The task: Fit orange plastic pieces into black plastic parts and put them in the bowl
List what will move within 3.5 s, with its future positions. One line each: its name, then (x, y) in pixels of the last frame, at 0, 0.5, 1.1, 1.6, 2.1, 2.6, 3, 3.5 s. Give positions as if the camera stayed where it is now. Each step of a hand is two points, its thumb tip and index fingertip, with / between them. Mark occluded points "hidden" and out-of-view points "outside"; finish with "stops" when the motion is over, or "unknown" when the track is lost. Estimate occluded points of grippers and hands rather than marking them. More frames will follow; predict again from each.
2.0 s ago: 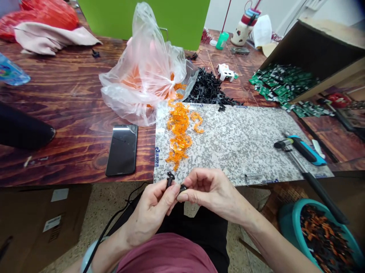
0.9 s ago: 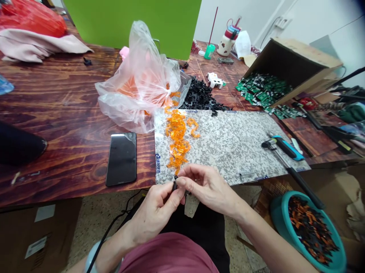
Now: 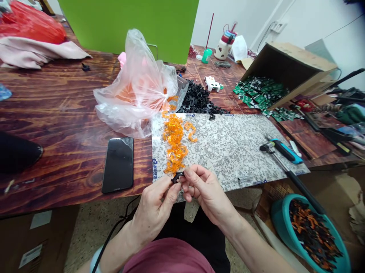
black curved plastic part: (177, 177) (177, 188) (179, 175) (179, 175) (183, 179) (185, 178) (183, 180) (190, 193)
orange curved plastic piece: (192, 138) (192, 138) (192, 138) (204, 150) (186, 181) (186, 180) (185, 182) (190, 197)
left hand: (178, 186)/(182, 194) (175, 196)/(180, 210) (172, 172)/(181, 188) (162, 171)/(181, 189) (178, 184)/(184, 195) (183, 185)/(188, 199) (185, 189)/(187, 200) (185, 201)/(190, 210)
right hand: (185, 170)/(185, 180) (180, 188)/(177, 195) (191, 143)/(192, 139) (209, 151)/(208, 154) (198, 182)/(190, 175) (197, 182)/(189, 174) (195, 185)/(189, 177) (194, 199)/(190, 196)

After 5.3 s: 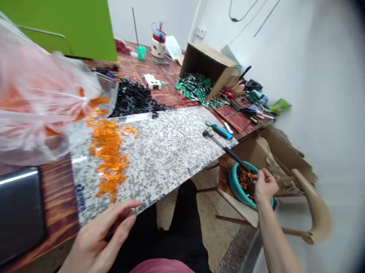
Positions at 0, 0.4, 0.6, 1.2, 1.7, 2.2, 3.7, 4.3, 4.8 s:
black curved plastic part: hidden hidden hidden hidden hidden hidden (126, 180) (128, 194) (128, 193)
handful of black plastic parts: hidden hidden hidden hidden (150, 106) (148, 107) (151, 136) stops
left hand: (131, 221)/(134, 207) (127, 220)/(136, 209) (128, 220)/(136, 209) (126, 221)/(137, 213) (126, 218)/(135, 211) (125, 219)/(135, 210) (118, 202)/(136, 191) (118, 200)/(129, 189) (123, 196)/(137, 187)
right hand: (261, 166)/(260, 165) (180, 137)/(177, 137) (181, 134)/(179, 136) (135, 122)/(139, 121) (139, 110)/(152, 103) (143, 107)/(145, 103) (128, 170)/(136, 172) (191, 136)/(190, 137) (153, 180)/(152, 184)

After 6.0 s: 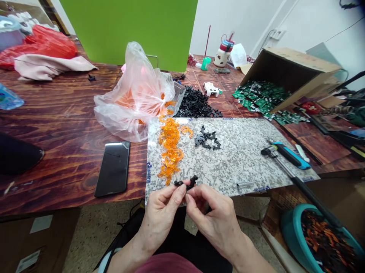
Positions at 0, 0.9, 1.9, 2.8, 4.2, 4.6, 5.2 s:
black curved plastic part: (188, 184) (186, 184) (186, 196) (181, 181) (184, 183) (183, 181) (186, 182)
left hand: (187, 188)/(195, 193) (183, 188)/(190, 199) (183, 194)/(190, 200) (185, 190)/(190, 183) (184, 188)/(188, 202) (184, 182)/(185, 199) (184, 183)/(188, 198)
right hand: (190, 197)/(188, 204) (190, 191)/(191, 194) (190, 208)/(199, 191) (189, 189)/(188, 190) (186, 183)/(188, 190) (188, 179)/(189, 192) (189, 173)/(192, 190)

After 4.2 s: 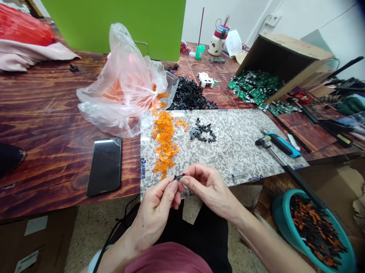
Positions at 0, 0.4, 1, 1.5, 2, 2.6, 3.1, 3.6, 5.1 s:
black curved plastic part: (179, 177) (178, 176) (181, 176) (179, 173) (179, 182) (178, 176) (179, 177) (178, 177) (186, 188)
orange curved plastic piece: (181, 124) (181, 124) (181, 124) (181, 124) (181, 124) (180, 123) (186, 139) (179, 180) (186, 192)
left hand: (179, 182)/(184, 196) (178, 176)/(181, 193) (178, 177)/(183, 192) (178, 177)/(182, 193) (181, 182)/(183, 200) (170, 176)/(180, 190) (176, 179)/(180, 194) (178, 187)/(180, 198) (184, 197)/(187, 208)
right hand: (181, 177)/(183, 184) (182, 173)/(184, 186) (184, 167)/(187, 184) (182, 175)/(185, 185) (180, 178)/(183, 189) (183, 125)/(189, 127) (188, 140)/(191, 138) (187, 180)/(184, 177) (191, 190)/(186, 191)

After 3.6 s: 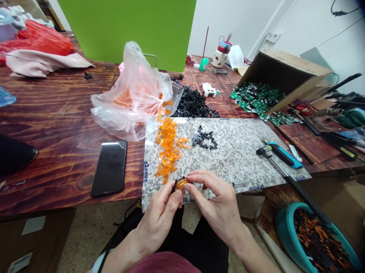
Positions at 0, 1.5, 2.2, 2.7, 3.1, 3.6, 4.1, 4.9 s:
black curved plastic part: (180, 181) (187, 193) (187, 194) (188, 198) (188, 198) (187, 200) (188, 202) (191, 204)
orange curved plastic piece: (181, 184) (188, 196) (188, 197) (190, 201) (190, 201) (188, 202) (190, 205) (193, 208)
left hand: (179, 191)/(181, 203) (185, 201)/(188, 213) (183, 203)/(186, 216) (183, 206)/(187, 220) (183, 209)/(189, 218) (182, 208)/(185, 220) (183, 211)/(187, 223) (186, 213)/(189, 223)
right hand: (189, 185)/(186, 182) (192, 195)/(187, 196) (191, 202)/(188, 194) (193, 204)/(194, 204) (193, 204)/(195, 204) (189, 211)/(190, 206) (192, 209)/(195, 210) (192, 211)/(191, 209)

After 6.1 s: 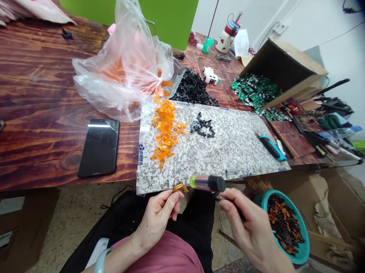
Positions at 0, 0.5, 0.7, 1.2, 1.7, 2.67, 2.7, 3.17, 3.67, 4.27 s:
black curved plastic part: (181, 189) (181, 189) (180, 190) (181, 195) (181, 191) (193, 193) (193, 193) (220, 191) hidden hidden
orange curved plastic piece: (180, 187) (180, 187) (180, 188) (181, 193) (180, 189) (191, 197) (191, 197) (219, 192) hidden hidden
small mallet with black handle: (234, 206) (226, 209) (224, 209) (228, 205) (252, 186) (276, 165) stops
left hand: (180, 192)/(183, 200) (179, 192)/(183, 200) (179, 193)/(183, 200) (179, 199)/(184, 202) (182, 194)/(183, 202) (184, 202)/(192, 195) (184, 202)/(192, 196) (191, 204)/(194, 189) (191, 203)/(194, 198) (198, 197)/(206, 202)

